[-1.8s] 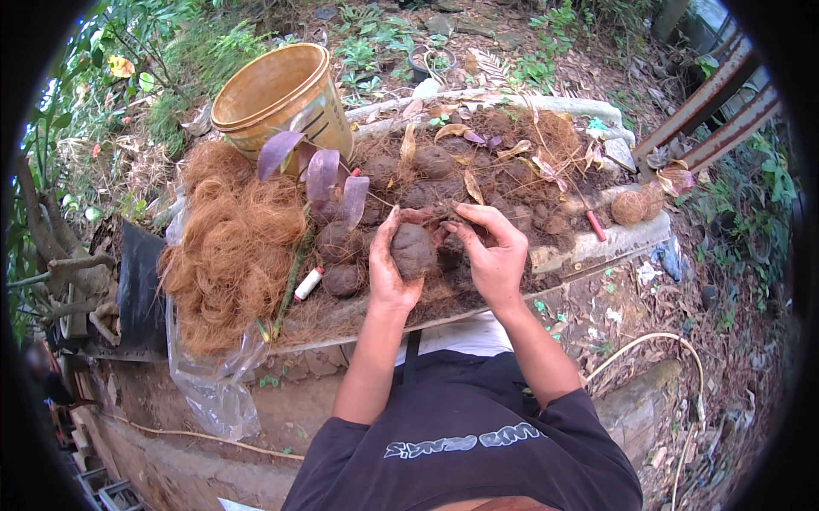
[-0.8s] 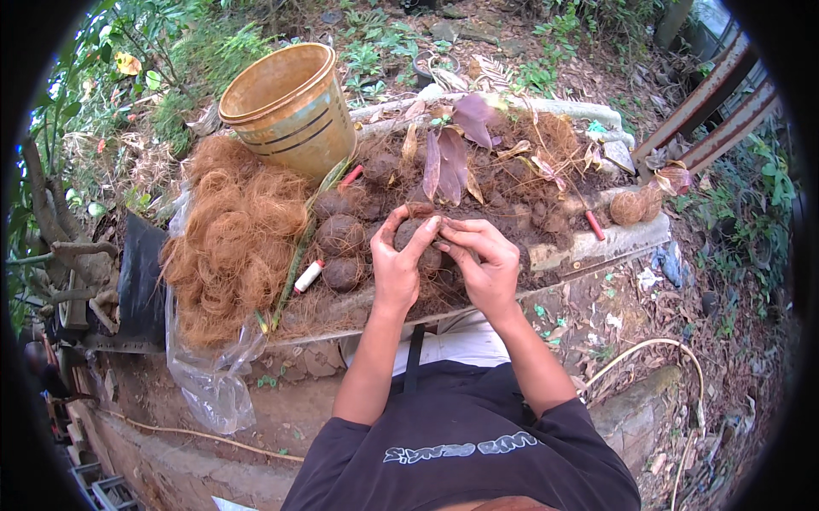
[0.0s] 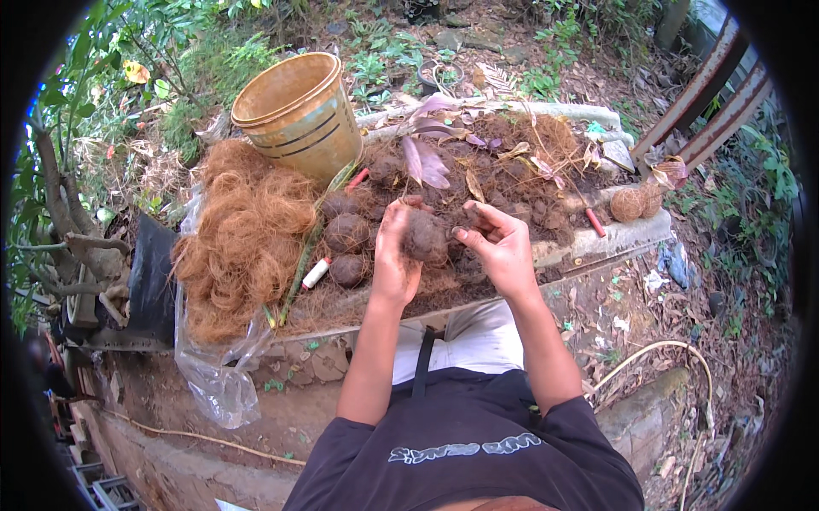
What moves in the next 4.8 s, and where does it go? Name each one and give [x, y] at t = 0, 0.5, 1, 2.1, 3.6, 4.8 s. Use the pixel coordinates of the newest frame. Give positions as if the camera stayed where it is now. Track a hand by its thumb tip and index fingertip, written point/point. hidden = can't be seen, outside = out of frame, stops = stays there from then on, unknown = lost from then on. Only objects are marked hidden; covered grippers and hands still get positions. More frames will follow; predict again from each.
soil ball with purple-leaved plant: [424, 236] [420, 226] [411, 228] [403, 210] [404, 206] [418, 227]
left hand: [404, 208]/[418, 197] [418, 216]/[413, 202] [429, 232]/[406, 207] [433, 210]/[406, 186] [398, 199]/[391, 184] [424, 209]/[419, 188]
right hand: [455, 234]/[457, 206] [442, 243]/[448, 218] [443, 250]/[441, 221] [438, 234]/[439, 204] [431, 234]/[434, 196] [434, 255]/[433, 233]

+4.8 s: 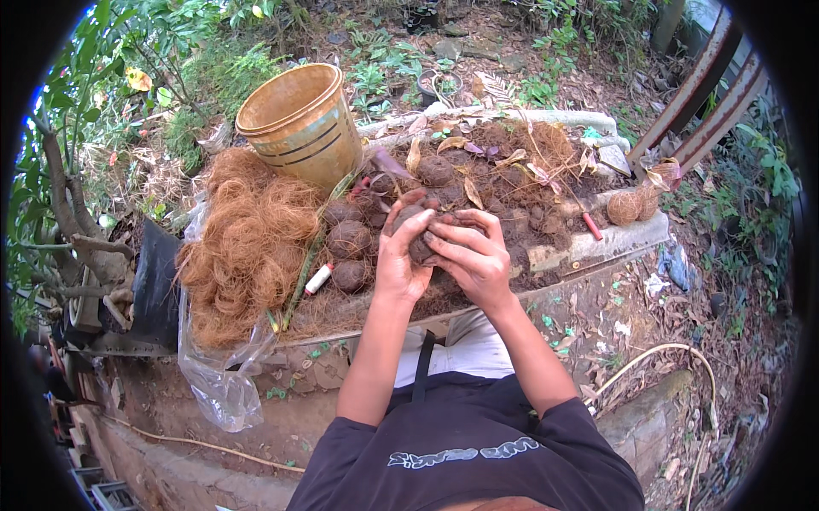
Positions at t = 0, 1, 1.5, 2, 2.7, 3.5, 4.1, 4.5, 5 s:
soil ball with purple-leaved plant: [417, 234] [431, 245] [436, 250] [434, 248] [417, 250] [414, 262] [404, 241] [421, 252] [418, 244]
left hand: [423, 216]/[418, 196] [419, 215]/[435, 202] [424, 216]/[428, 209] [418, 210]/[444, 219] [361, 219]/[415, 224] [378, 221]/[421, 232] [373, 206]/[398, 212] [405, 211]/[418, 217] [366, 213]/[423, 210]
right hand: [433, 260]/[432, 239] [439, 270]/[442, 253] [437, 276]/[442, 245] [441, 276]/[443, 239] [427, 285]/[448, 244] [422, 285]/[454, 220] [437, 277]/[440, 260] [428, 280]/[430, 244] [432, 275]/[443, 240]

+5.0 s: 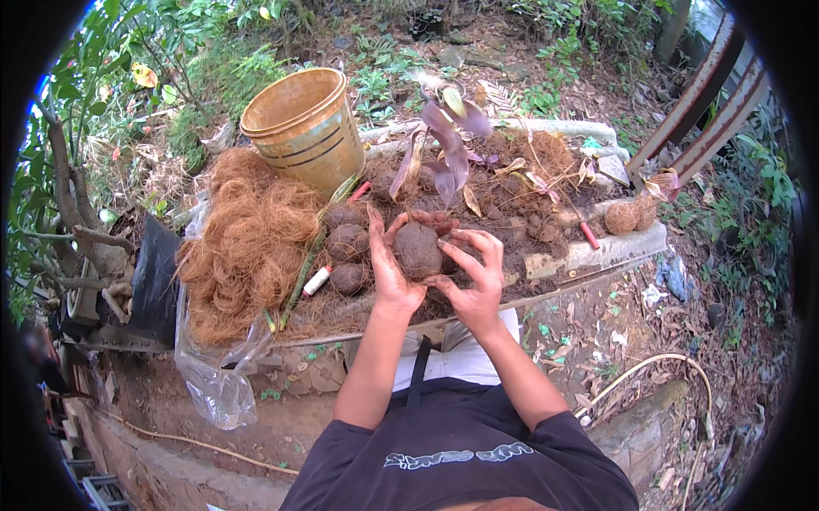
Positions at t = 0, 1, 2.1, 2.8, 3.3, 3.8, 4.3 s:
left hand: [366, 216]/[423, 215] [401, 221]/[416, 220] [443, 253]/[433, 251] [446, 256]/[433, 258] [433, 221]/[435, 218] [404, 222]/[417, 210] [366, 206]/[420, 214]
right hand: [430, 280]/[442, 245] [428, 265]/[441, 245] [449, 253]/[467, 238] [447, 255]/[459, 238] [430, 278]/[436, 246] [426, 275]/[435, 244] [427, 274]/[443, 237]

